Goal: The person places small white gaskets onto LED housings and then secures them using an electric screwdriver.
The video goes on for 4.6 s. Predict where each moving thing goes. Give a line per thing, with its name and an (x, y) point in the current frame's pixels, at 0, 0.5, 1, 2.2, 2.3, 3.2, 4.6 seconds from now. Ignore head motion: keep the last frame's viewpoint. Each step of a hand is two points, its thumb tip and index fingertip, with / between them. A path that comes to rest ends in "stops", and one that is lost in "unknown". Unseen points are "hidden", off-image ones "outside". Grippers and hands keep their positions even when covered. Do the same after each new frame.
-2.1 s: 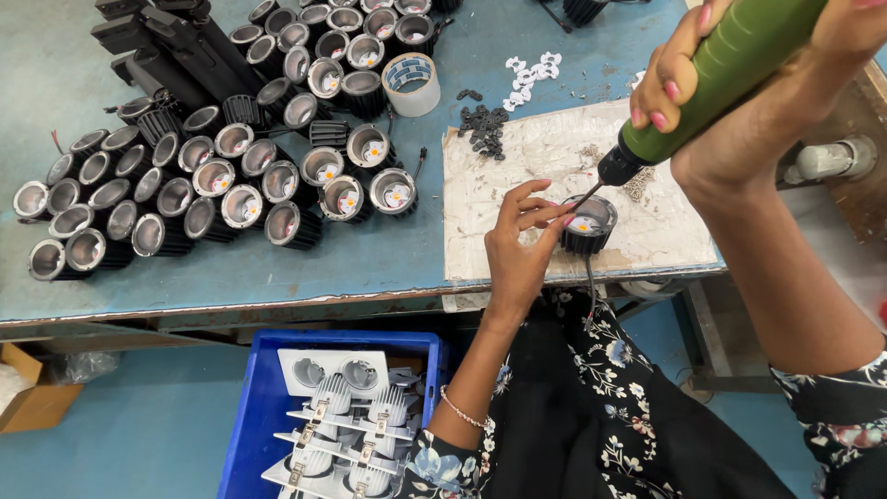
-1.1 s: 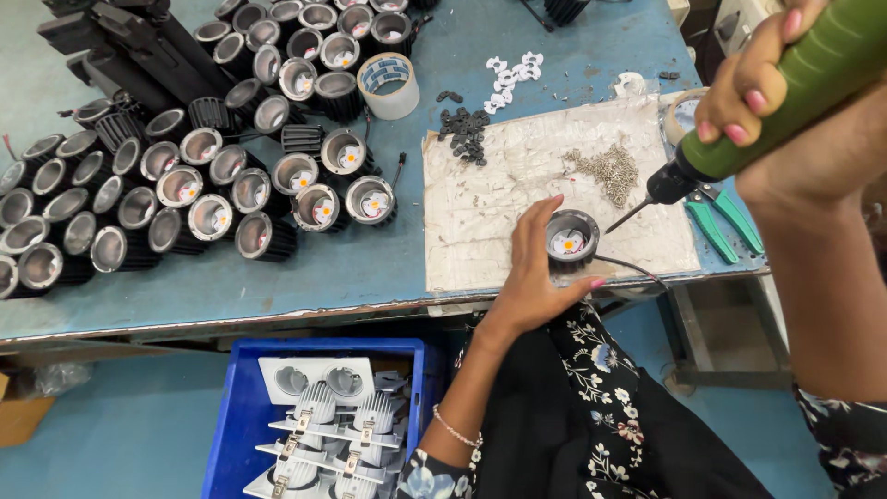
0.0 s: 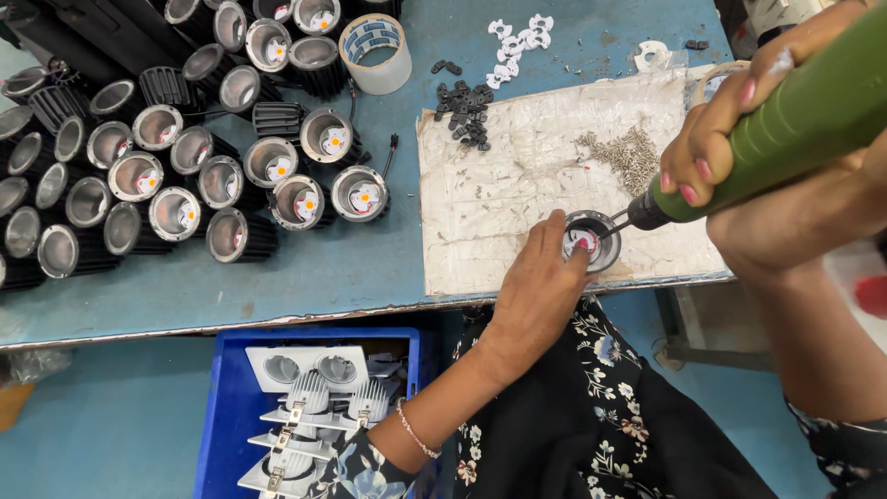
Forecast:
green electric screwdriver: (783, 128) (762, 123) (764, 127) (770, 88) (766, 92) (764, 95) (726, 105)
left hand: (588, 279)/(578, 249) (574, 270)/(575, 249) (595, 272)/(580, 239) (595, 273)/(576, 240) (595, 272)/(576, 241) (595, 271)/(577, 243) (602, 275)/(572, 211)
right hand: outside/(748, 122) (835, 163)/(718, 128) (876, 140)/(734, 123) (795, 139)/(704, 113) (790, 147)/(700, 115) (835, 119)/(707, 101) (602, 145)/(611, 181)

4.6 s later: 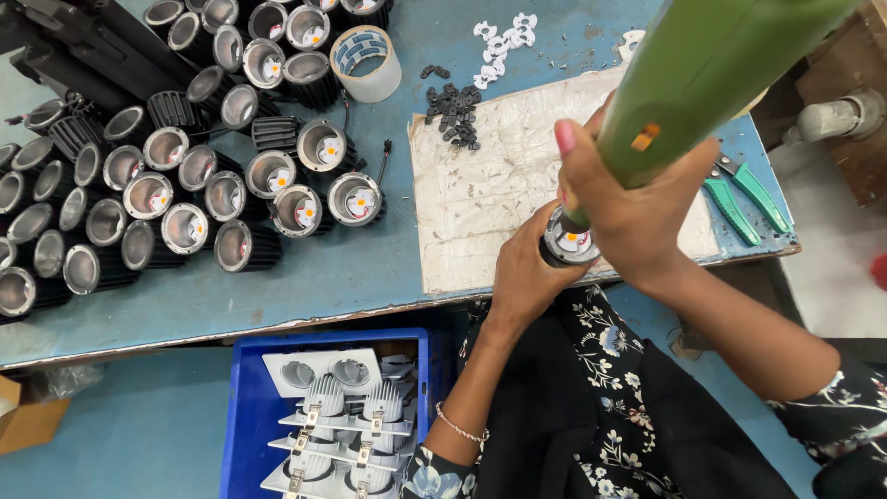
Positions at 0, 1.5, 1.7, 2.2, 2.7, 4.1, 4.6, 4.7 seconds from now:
green electric screwdriver: (679, 86) (759, 82) (781, 89) (756, 83) (763, 68) (770, 81) outside outside
black finned LED housing with cable: (571, 238) (573, 230) (573, 230) (573, 230) (575, 232) (576, 233) (582, 252) (592, 260)
left hand: (597, 262)/(563, 201) (596, 256)/(563, 201) (597, 254)/(565, 203) (596, 256)/(565, 201) (596, 255)/(563, 200) (597, 257)/(567, 201) (597, 266)/(568, 212) (610, 274)/(580, 223)
right hand: (566, 133)/(581, 168) (657, 113)/(695, 94) (679, 136)/(706, 101) (636, 156)/(669, 129) (655, 141)/(683, 119) (671, 161)/(687, 121) (858, 141)/outside (725, 226)/(777, 170)

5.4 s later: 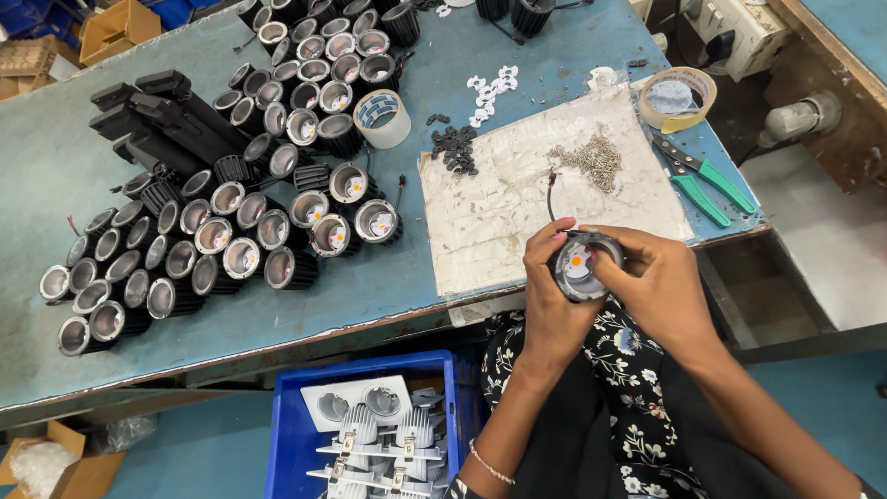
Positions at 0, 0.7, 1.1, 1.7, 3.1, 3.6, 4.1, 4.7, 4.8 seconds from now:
black finned LED housing with cable: (586, 266) (562, 269) (553, 258) (546, 232) stops
small black cable clip: hidden hidden hidden hidden hidden hidden hidden (473, 149) (499, 162)
left hand: (616, 276)/(564, 233) (549, 271)/(534, 246) (546, 263)/(521, 243) (557, 255)/(545, 203) (548, 251)/(546, 223) (555, 250)/(547, 229) stops
right hand: (593, 256)/(586, 230) (574, 271)/(567, 233) (575, 267)/(568, 223) (594, 238)/(586, 209) (563, 263)/(558, 248) (481, 160)/(483, 156) (475, 160)/(478, 155) (476, 152)/(480, 145) (503, 166)/(504, 159)

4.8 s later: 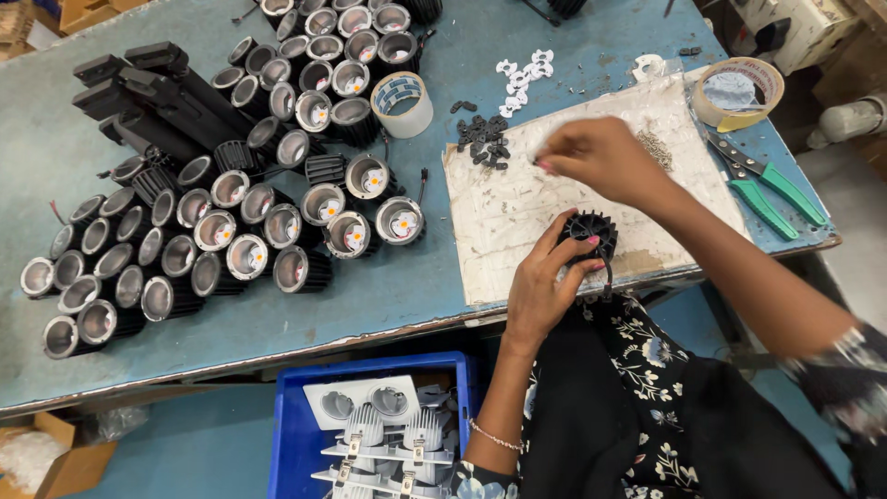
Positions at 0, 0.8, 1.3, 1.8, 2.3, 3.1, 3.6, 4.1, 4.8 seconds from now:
green electric screwdriver: (775, 23) (775, 23) (775, 23) (775, 23) (775, 23) outside outside outside outside
small black cable clip: (538, 162) (588, 226) stops
small silver screw: hidden hidden hidden hidden hidden (723, 79) (720, 78) (646, 71) (674, 70)
left hand: (600, 264)/(592, 242) (594, 264)/(587, 241) (585, 241)/(585, 230) (587, 238)/(590, 228) (585, 239)/(587, 228) stops
right hand: (544, 167)/(543, 159) (611, 243)/(605, 232) (614, 248)/(602, 232) (615, 249)/(602, 236) (618, 151)/(622, 144) (732, 82)/(740, 74) (720, 84)/(735, 79) (637, 70)/(659, 67) (667, 80)/(710, 62)

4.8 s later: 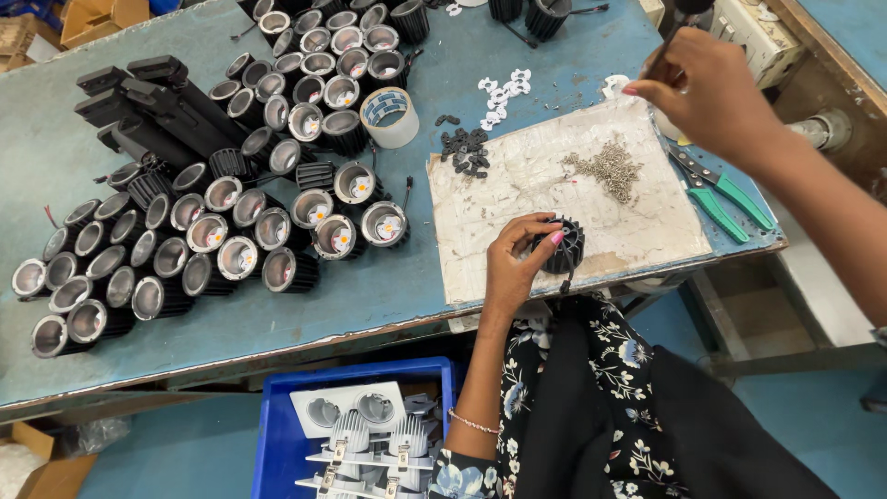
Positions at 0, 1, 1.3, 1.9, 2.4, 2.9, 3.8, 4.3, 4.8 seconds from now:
green electric screwdriver: (690, 7) (690, 50) (649, 83) (621, 99) (611, 104) (597, 106) (736, 62) (822, 84) (809, 77)
small silver screw: (636, 89) (600, 198) (562, 231) (553, 230) (555, 231) hidden hidden hidden hidden
left hand: (557, 237)/(557, 227) (563, 242)/(564, 234) (563, 241)/(564, 232) (564, 241)/(566, 231) (564, 241)/(566, 231) (565, 251)/(563, 233) (545, 248)/(543, 213) (551, 202)/(554, 193) (546, 197)/(536, 198)
right hand: (630, 97)/(667, 83) (774, 7)/(680, 32) (752, 64)/(628, 81) (685, 71)/(597, 94) (657, 58)/(595, 92) (631, 78)/(577, 98) (854, 11)/(731, 54) outside/(792, 94) outside/(780, 68)

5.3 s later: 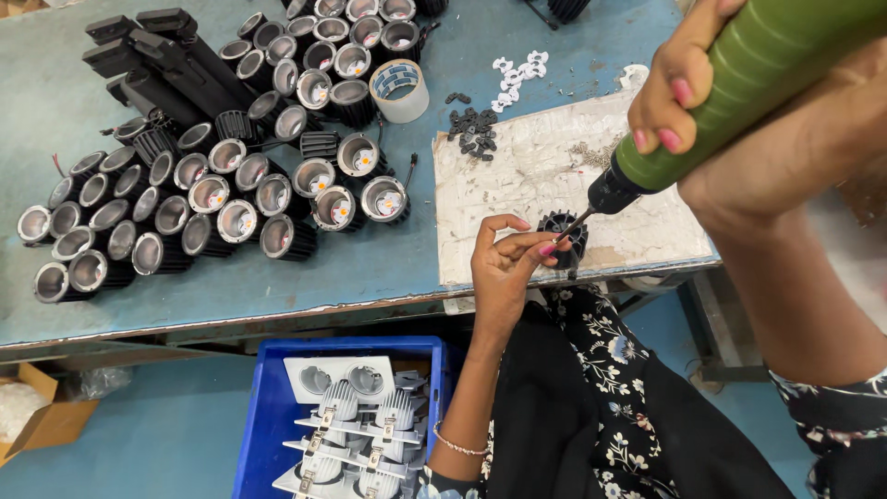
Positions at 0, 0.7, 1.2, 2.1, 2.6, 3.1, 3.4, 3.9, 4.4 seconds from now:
green electric screwdriver: (741, 80) (730, 85) (713, 84) (766, 85) (743, 90) (697, 87) (684, 90) (660, 84) (677, 83)
black finned LED housing with cable: (561, 238) (561, 238) (561, 238) (569, 242) (575, 246) (578, 247) (577, 246) (574, 244) (584, 246)
small black cable clip: hidden hidden hidden (567, 230) (581, 230) (587, 229) (586, 230) (583, 228) (592, 230)
small silver screw: (556, 243) (565, 246) (566, 230) (603, 242) (599, 240) (580, 225) (578, 223) hidden hidden
left hand: (546, 242)/(526, 226) (553, 241)/(528, 228) (560, 239)/(531, 220) (588, 275)/(567, 177) (573, 235)/(579, 222) (582, 232)/(580, 227) (582, 234)/(580, 226) (577, 276)/(580, 228) (593, 277)/(586, 239)
right hand: outside/(714, 87) outside/(703, 66) (871, 97)/(700, 98) (886, 22)/(753, 67) (872, 67)/(720, 91) (812, 68)/(683, 86) (793, 79)/(675, 90) (643, 81)/(646, 77) (623, 80)/(658, 69)

